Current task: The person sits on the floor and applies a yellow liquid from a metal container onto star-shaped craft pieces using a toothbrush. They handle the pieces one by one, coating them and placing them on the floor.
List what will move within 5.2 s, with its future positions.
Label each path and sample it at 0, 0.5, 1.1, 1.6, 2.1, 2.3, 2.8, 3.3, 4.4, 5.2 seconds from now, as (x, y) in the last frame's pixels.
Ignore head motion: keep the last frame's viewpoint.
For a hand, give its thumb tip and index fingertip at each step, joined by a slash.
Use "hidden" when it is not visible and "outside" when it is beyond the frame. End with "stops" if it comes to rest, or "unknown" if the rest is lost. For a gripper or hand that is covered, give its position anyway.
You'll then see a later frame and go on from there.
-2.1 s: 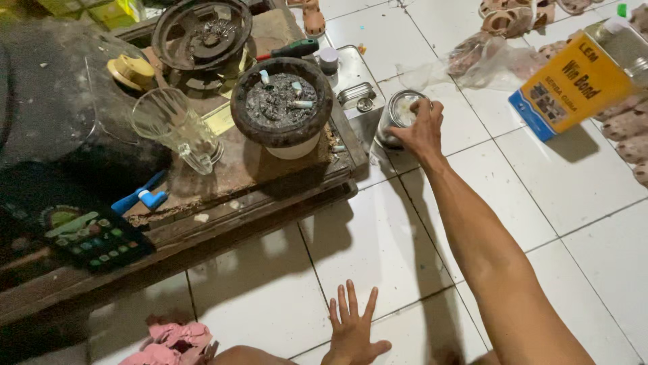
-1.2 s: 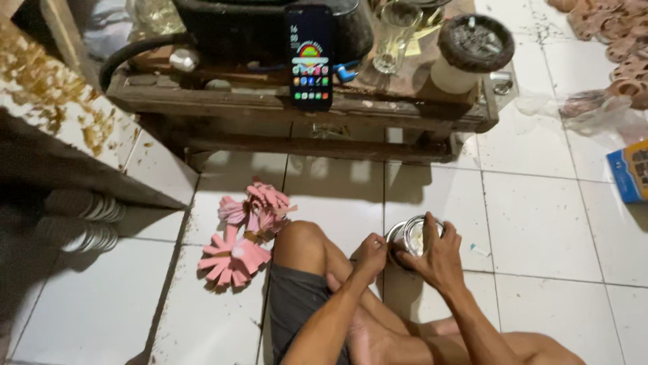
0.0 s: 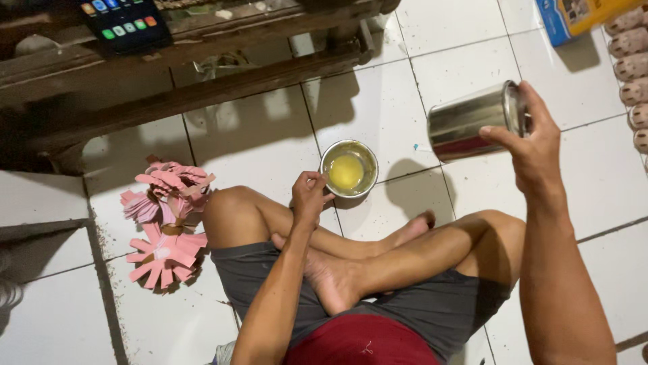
shiny metal can: (476, 123) (457, 130) (420, 1) hidden hidden hidden hidden hidden outside outside
small steel bowl: (348, 168) (352, 174) (352, 188) (357, 163) stops
stack of pink and tan star cutouts: (167, 257) (167, 257) (167, 257) (167, 257) (167, 257) (167, 257) (167, 257) (167, 257) (167, 257) (114, 292)
tied bundle of pink cutouts: (176, 185) (176, 185) (176, 185) (176, 185) (176, 185) (176, 185) (176, 185) (176, 185) (159, 138) (159, 181)
left hand: (326, 174)/(324, 176) (324, 176)/(327, 176) (327, 186)/(327, 178) (326, 182)/(316, 169) (256, 230)/(253, 217) (256, 219)/(255, 208) (241, 218)/(244, 206) (97, 358)/(91, 351) (197, 152)/(159, 133) (128, 270)/(84, 279)
right hand: (485, 132)/(518, 86) (478, 125)/(490, 103) (388, 3)/outside (381, 111)/(404, 92) (351, 147)/(367, 127) (370, 142)/(381, 135) (333, 165)/(335, 154) (326, 168)/(328, 169) (374, 162)/(371, 163) (412, 149)/(397, 157)

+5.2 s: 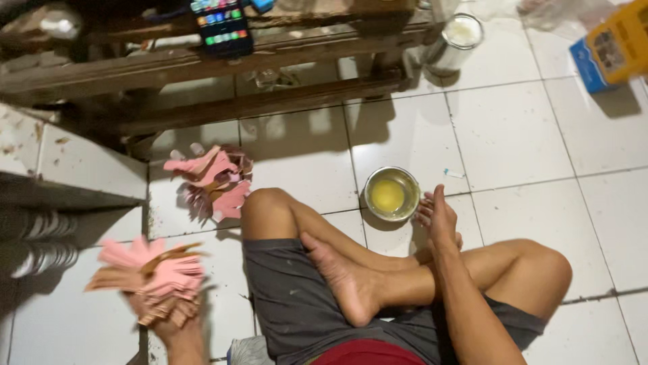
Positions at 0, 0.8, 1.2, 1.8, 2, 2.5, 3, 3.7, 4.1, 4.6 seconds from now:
stack of pink and tan star cutouts: (152, 276) (363, 229) (354, 251) (320, 231) (316, 239) (307, 249) (313, 250) (229, 296) (284, 244) (357, 205)
long brown tie strip: (167, 260) (376, 230) (355, 255) (367, 205) (311, 233) (313, 238) (328, 236) (382, 235) (644, 204) (542, 212)
left hand: (167, 258)/(131, 260) (356, 226)/(372, 207) (368, 264)/(371, 236) (329, 236)/(325, 219) (323, 244)/(319, 216) (307, 258)/(314, 217) (313, 262)/(315, 222) (209, 316)/(241, 260) (295, 259)/(308, 212) (364, 218)/(355, 205)
right hand: (439, 183)/(424, 192) (430, 245)/(431, 224) (374, 236)/(374, 232) (400, 201)/(402, 176) (334, 231)/(325, 216) (327, 232)/(318, 220) (331, 222)/(328, 217) (539, 148)/(524, 144) (550, 215)/(561, 187) (368, 239)/(381, 206)

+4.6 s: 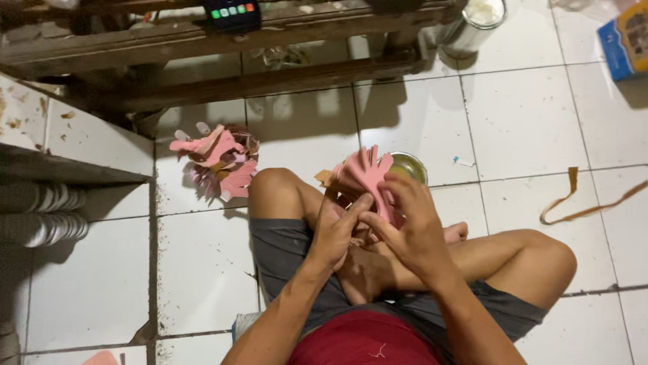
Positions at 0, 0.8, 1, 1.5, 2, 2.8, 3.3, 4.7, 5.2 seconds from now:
stack of pink and tan star cutouts: (362, 188) (375, 174) (422, 162) (400, 183) (357, 202) (285, 233) (282, 238) stops
stack of pink and tan star cutouts: hidden (329, 197) (323, 162) (320, 150) stops
blue toothbrush: hidden hidden hidden hidden hidden hidden outside (399, 187) (430, 195)
left hand: (369, 201)/(361, 188) (336, 195)/(334, 192) (322, 155)/(322, 149) (314, 138)/(292, 126) (336, 253)/(337, 220) (279, 245)/(266, 231) (175, 31)/(165, 0) (376, 196)/(374, 198) (373, 195)/(373, 196)
right hand: (372, 222)/(387, 189) (366, 192)/(372, 173) (417, 170)/(417, 161) (412, 187)/(407, 182) (344, 260)/(331, 245) (358, 233)/(354, 222) (356, 240)/(360, 235) (408, 199)/(405, 187) (441, 213)/(441, 199)

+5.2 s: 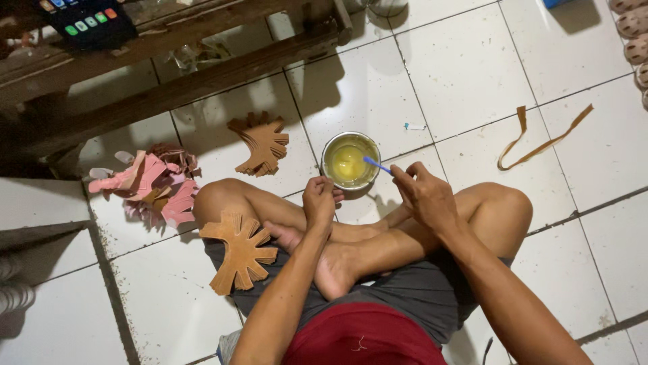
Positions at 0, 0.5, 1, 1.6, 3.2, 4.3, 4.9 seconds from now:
stack of pink and tan star cutouts: (239, 251) (239, 251) (239, 251) (239, 251) (239, 251) (211, 163) (271, 249)
blue toothbrush: (383, 167) (470, 148) (230, 249) outside (245, 224) (433, 191) (400, 165)
left hand: (331, 177)/(331, 178) (331, 175)/(331, 172) outside outside outside (247, 187)/(251, 176) (270, 261)/(254, 247)
right hand: (397, 183)/(394, 169) (483, 160)/(474, 151) (225, 283)/(220, 292) outside (249, 264)/(246, 265) (449, 217)/(440, 213) (407, 182)/(404, 172)

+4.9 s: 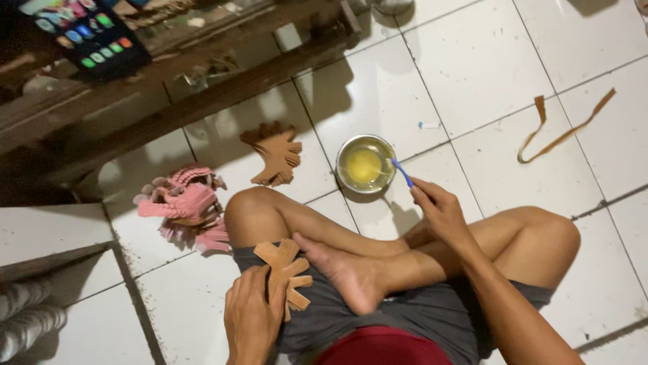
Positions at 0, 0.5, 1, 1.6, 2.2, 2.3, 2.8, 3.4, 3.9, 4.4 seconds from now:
stack of pink and tan star cutouts: (283, 276) (279, 275) (285, 305) stops
single tan star cutout: hidden hidden (306, 234) (364, 264) (366, 265) (363, 264) (358, 262) (350, 249) (311, 235) (305, 225)
blue toothbrush: (406, 176) (371, 166) (521, 153) (408, 216) (405, 215) (415, 202) (416, 186) (412, 214) (390, 174) (416, 176)
left hand: (283, 282)/(267, 269) (294, 299)/(283, 291) (295, 232)/(299, 234) (362, 248)/(365, 213) (363, 249)/(362, 214) (363, 247)/(367, 215) (356, 249)/(359, 212) (355, 244)/(364, 219) (327, 239)/(334, 221) (315, 231)/(317, 210)
right hand: (415, 192)/(411, 181) (382, 174)/(378, 167) (531, 165)/(529, 163) (428, 230)/(420, 206) (430, 232)/(421, 208) (430, 227)/(421, 204) (435, 208)/(427, 185) (431, 229)/(417, 209) (400, 184)/(396, 174) (431, 193)/(428, 181)

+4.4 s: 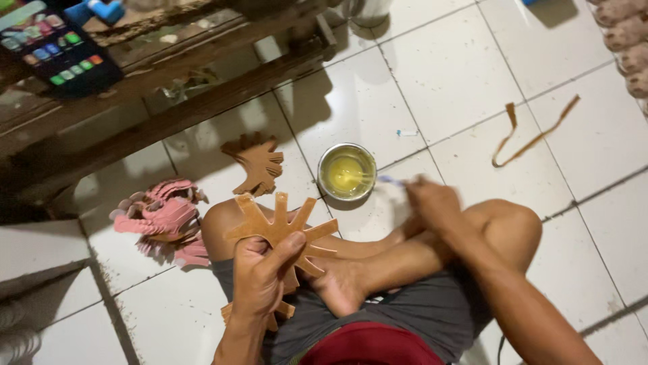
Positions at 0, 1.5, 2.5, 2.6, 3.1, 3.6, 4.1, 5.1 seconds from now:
single tan star cutout: (283, 233) (312, 239) (302, 234) (301, 230) (302, 231) (311, 212) (296, 204) (275, 205)
blue toothbrush: (395, 181) (416, 226) (435, 189) (407, 215) (384, 218) (400, 201) (386, 206) (452, 179)
left hand: (294, 238)/(296, 218) (331, 236)/(318, 220) (323, 231)/(299, 209) (320, 229)/(300, 208) (322, 224)/(318, 204) (335, 217)/(338, 197) (318, 212)/(323, 201) (295, 210)/(313, 201)
right hand: (411, 198)/(407, 186) (431, 242)/(422, 219) (446, 208)/(437, 192) (422, 232)/(413, 217) (404, 235)/(395, 219) (383, 224)/(383, 202) (396, 227)/(389, 206) (460, 197)/(457, 181)

